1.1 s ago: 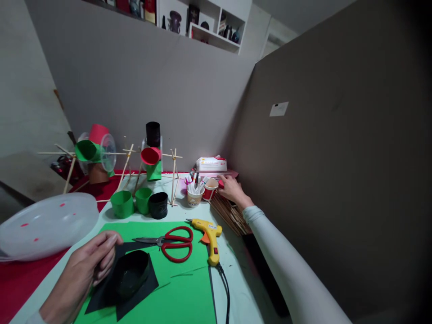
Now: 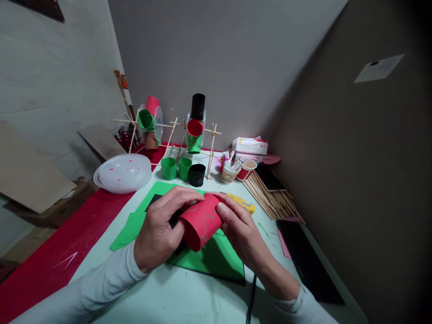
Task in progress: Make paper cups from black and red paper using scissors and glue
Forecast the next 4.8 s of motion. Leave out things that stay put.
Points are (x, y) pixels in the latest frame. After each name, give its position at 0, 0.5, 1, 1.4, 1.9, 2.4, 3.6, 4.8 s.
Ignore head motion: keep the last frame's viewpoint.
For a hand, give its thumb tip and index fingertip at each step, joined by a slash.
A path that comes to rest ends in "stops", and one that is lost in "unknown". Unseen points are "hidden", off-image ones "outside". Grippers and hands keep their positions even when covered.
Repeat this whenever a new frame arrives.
red paper cup with silver doodle: (202, 221) (215, 220) (237, 207) (221, 207) (235, 215) (240, 207) (231, 214) (218, 236)
left hand: (188, 210)/(206, 201) (191, 206)/(206, 202) (228, 229)/(211, 179) (225, 223)/(216, 205) (231, 233)/(225, 200) (227, 219)/(221, 196) (198, 199)/(208, 179) (196, 184)/(197, 189)
right hand: (217, 204)/(207, 196) (221, 207)/(212, 227) (229, 208)/(215, 215) (233, 200)/(213, 216) (233, 222)/(232, 223) (241, 208)/(242, 217) (237, 241)/(229, 243) (240, 216)/(245, 211)

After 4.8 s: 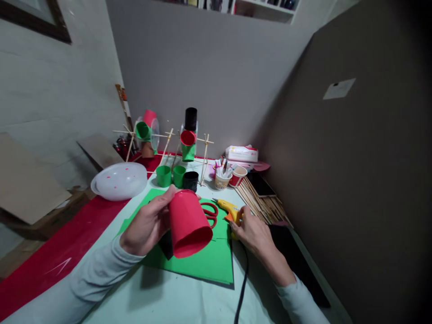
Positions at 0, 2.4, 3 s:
red paper cup with silver doodle: (188, 223) (172, 240) (197, 232)
yellow hot glue gun: (231, 212) (229, 229) (240, 199)
left hand: (183, 187)/(184, 192) (186, 193)/(197, 203) (192, 196)/(209, 203)
right hand: (231, 220)/(235, 215) (211, 249)/(210, 226) (217, 206)/(221, 209)

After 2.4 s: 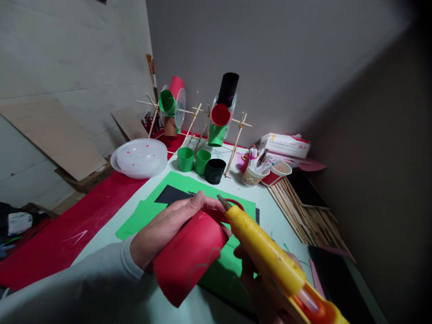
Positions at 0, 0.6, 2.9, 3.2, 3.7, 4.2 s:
red paper cup with silver doodle: (190, 257) (226, 256) (205, 241) (205, 241) (203, 239) (203, 238)
yellow hot glue gun: (277, 263) (298, 218) (262, 275) (262, 272) stops
left hand: (214, 192)/(228, 208) (224, 201)/(245, 213) (197, 230)/(215, 193) (198, 229)/(216, 195) (204, 228)/(214, 194) (208, 225)/(216, 194)
right hand: (240, 276)/(242, 246) (260, 222)/(261, 225) (258, 296)/(255, 275) (262, 291)/(255, 273) (268, 291)/(257, 275) (276, 296)/(255, 274)

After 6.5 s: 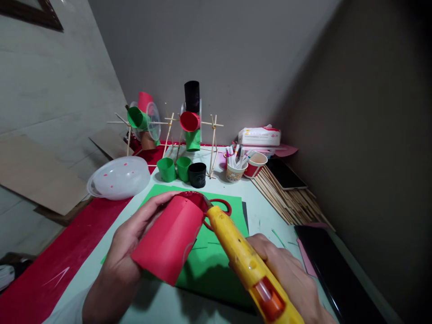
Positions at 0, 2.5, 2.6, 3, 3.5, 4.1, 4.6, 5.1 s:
red paper cup with silver doodle: (170, 238) hidden hidden hidden (153, 221) (156, 224) (167, 227) (189, 246)
yellow hot glue gun: (247, 261) (245, 262) (245, 262) (244, 263) (241, 261) (267, 231) (254, 248) (251, 238)
right hand: (253, 273)/(241, 270) (256, 270)/(239, 265) (256, 271)/(238, 266) (262, 281)/(239, 269) (244, 278)/(238, 274) (263, 225)/(247, 247) (248, 237)/(259, 291) (205, 307)/(216, 249)

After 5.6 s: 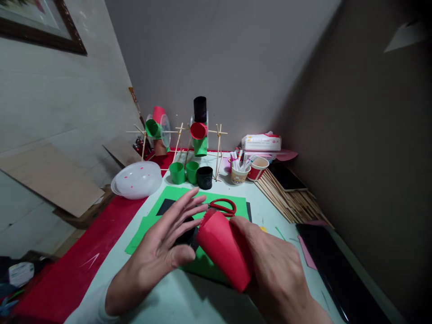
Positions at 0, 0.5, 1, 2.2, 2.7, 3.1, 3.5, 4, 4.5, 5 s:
red paper cup with silver doodle: (224, 249) (225, 239) (227, 239) (219, 242) (216, 243) (213, 243) (214, 246) (214, 243) (217, 235) (244, 213)
left hand: (193, 247)/(196, 191) (209, 234)/(214, 198) (215, 240)/(218, 202) (203, 232)/(214, 201) (203, 231)/(215, 204) (199, 224)/(211, 207) (199, 222)/(207, 208) (203, 224)/(213, 214) (208, 238)/(207, 204) unknown
right hand: (244, 239)/(232, 220) (234, 231)/(226, 214) (237, 231)/(226, 215) (235, 232)/(219, 217) (235, 239)/(221, 220) (232, 239)/(218, 219) (230, 240)/(219, 220) (230, 235)/(218, 221) (232, 227)/(222, 215) (245, 217)/(244, 217)

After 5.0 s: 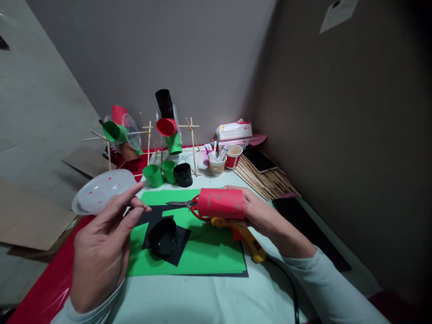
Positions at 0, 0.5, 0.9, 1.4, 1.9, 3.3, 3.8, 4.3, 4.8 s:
red paper cup with silver doodle: (221, 203) (206, 194) (192, 179) (171, 177) (116, 189) (127, 209) (128, 209) (146, 214) (147, 214)
right hand: (222, 207)/(223, 207) (213, 196)/(208, 198) (193, 177)/(199, 180) (176, 178)/(177, 179) (126, 191)/(127, 189) (155, 212)/(160, 218) (156, 220)/(162, 228) (176, 206)/(180, 215) (174, 197)/(181, 210)

